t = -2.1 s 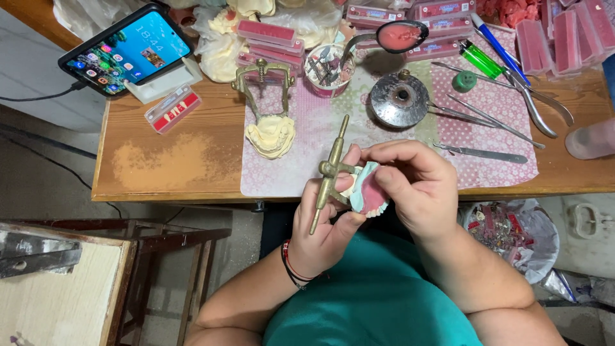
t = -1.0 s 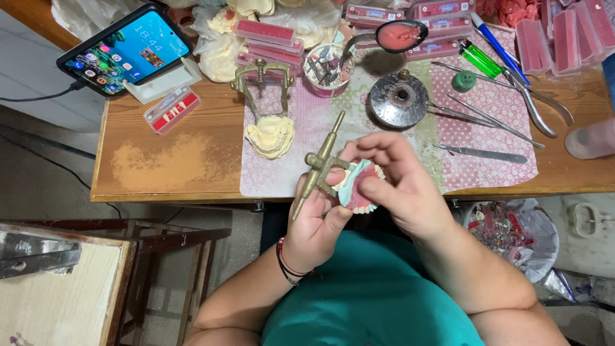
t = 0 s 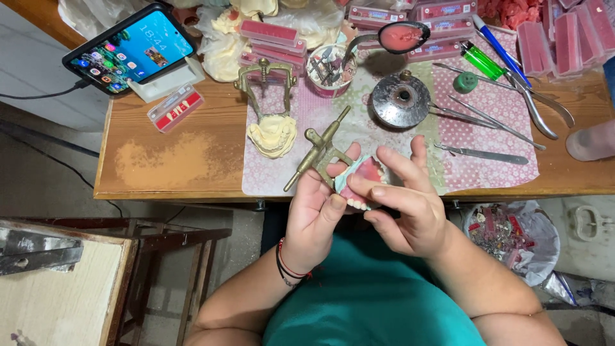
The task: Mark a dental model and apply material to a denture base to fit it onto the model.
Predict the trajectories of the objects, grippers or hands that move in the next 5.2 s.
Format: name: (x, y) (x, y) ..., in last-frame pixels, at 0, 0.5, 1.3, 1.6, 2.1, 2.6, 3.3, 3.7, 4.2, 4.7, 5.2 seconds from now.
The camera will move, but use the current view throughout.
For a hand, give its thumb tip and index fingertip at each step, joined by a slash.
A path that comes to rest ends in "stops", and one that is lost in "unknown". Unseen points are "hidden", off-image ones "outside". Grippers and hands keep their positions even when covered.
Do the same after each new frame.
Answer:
blue dental model with pink denture on brass articulator arm: (350, 179) (352, 174) (347, 171) (333, 160) (341, 136) (337, 136) stops
left hand: (341, 194)/(341, 165) (336, 188)/(343, 162) (332, 185)/(338, 167) (315, 175)/(321, 157) (329, 152)/(331, 128) (326, 148)/(329, 131) (326, 147)/(329, 133) (325, 148)/(329, 134) (324, 150)/(328, 136) stops
right hand: (364, 214)/(370, 194) (365, 214)/(372, 191) (390, 227)/(387, 172) (450, 90)/(483, 73) (402, 18)/outside (409, 27)/outside (399, 31)/outside (408, 18)/outside (403, 37)/outside (412, 24)/outside (399, 30)/(417, 4)

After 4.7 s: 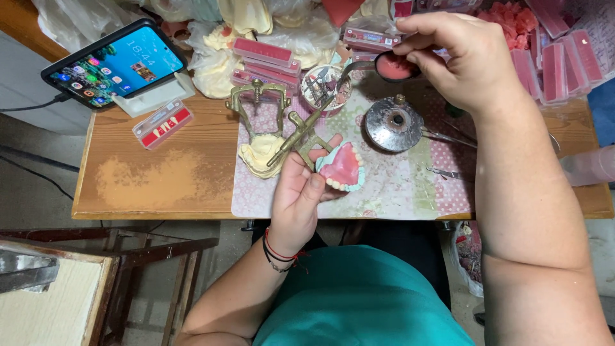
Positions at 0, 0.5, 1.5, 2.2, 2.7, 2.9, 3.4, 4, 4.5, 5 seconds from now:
blue dental model with pink denture on brass articulator arm: (332, 163) (334, 165) (328, 178) (367, 196) (374, 203) (362, 216) (359, 217) (361, 225) (361, 225) (355, 221)
left hand: (320, 174)/(323, 160) (316, 177)/(325, 158) (321, 185)/(326, 168) (363, 239)/(341, 166) (362, 254)/(327, 215) (368, 243)/(356, 174) (358, 226)/(351, 188) (356, 230)/(357, 204) (354, 230)/(353, 208) (352, 228)/(348, 203)
right hand: (410, 51)/(402, 26) (397, 56)/(415, 32) (445, 48)/(440, 29) (382, 196)/(372, 159) (378, 206)/(375, 177) (362, 222)/(359, 191) (365, 223)/(358, 188) (371, 229)/(353, 202) (364, 232)/(348, 201) (367, 224)/(347, 198)

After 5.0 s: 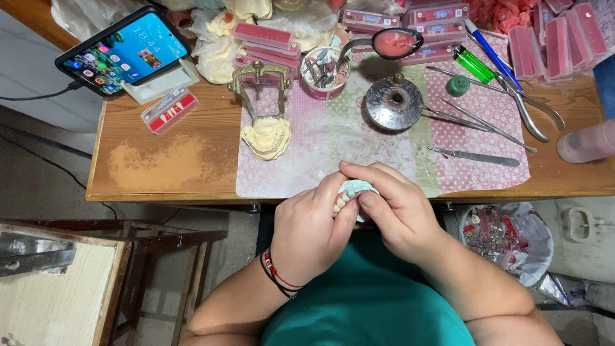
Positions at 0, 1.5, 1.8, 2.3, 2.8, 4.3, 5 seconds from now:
blue dental model with pink denture on brass articulator arm: (353, 193) (351, 188) (353, 190) (354, 190) (355, 190) (347, 180) (347, 191)
left hand: (350, 200)/(346, 176) (350, 189)/(349, 164) (352, 192)/(350, 172) (352, 192)/(349, 172) (351, 193)/(350, 176) (341, 185)/(334, 154) (351, 194)/(344, 173)
right hand: (363, 194)/(344, 170) (362, 192)/(352, 154) (364, 195)/(348, 160) (366, 193)/(345, 162) (363, 192)/(344, 165) (353, 190)/(346, 153) (358, 209)/(348, 164)

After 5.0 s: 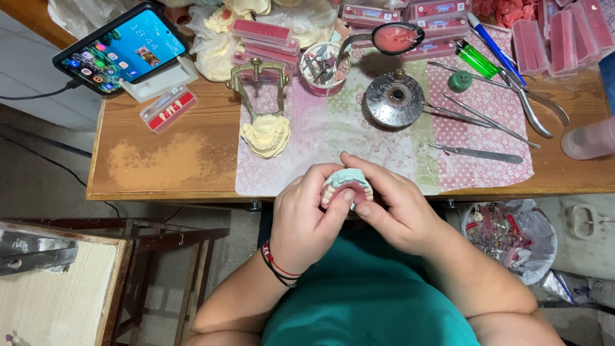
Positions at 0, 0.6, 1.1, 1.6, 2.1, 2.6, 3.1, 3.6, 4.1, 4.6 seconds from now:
blue dental model with pink denture on brass articulator arm: (347, 188) (351, 190) (351, 188) (355, 190) (359, 191) (360, 202) (343, 189) (223, 177) (216, 196) (258, 180)
left hand: (351, 191)/(344, 171) (352, 190)/(347, 176) (352, 186)/(347, 171) (354, 194)/(347, 170) (349, 195)/(345, 175) (358, 203)/(352, 171) (352, 188)/(351, 169) (218, 177)/(239, 150) (210, 195)/(223, 165) (252, 180)/(264, 165)
right hand: (358, 207)/(348, 161) (366, 210)/(344, 164) (362, 215)/(345, 162) (357, 196)/(345, 167) (358, 194)/(346, 170) (377, 217)/(360, 174) (374, 229)/(387, 150) (343, 206)/(367, 149) (305, 286)/(256, 244) (574, 194)/(531, 184)

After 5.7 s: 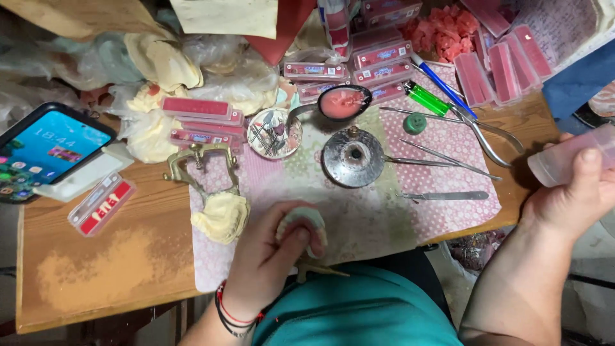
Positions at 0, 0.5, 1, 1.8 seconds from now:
blue dental model with pink denture on brass articulator arm: (304, 235) (291, 234) (286, 224) (289, 223)
translucent plastic alcohol torch bottle: (575, 157) (561, 158) (489, 178) (394, 192)
left hand: (307, 229)/(316, 217) (289, 230)/(299, 208) (291, 227)/(302, 212) (301, 244)/(295, 201)
right hand: (585, 152)/(584, 141) (574, 153)/(572, 145) (479, 185)/(503, 146) (387, 195)/(394, 156)

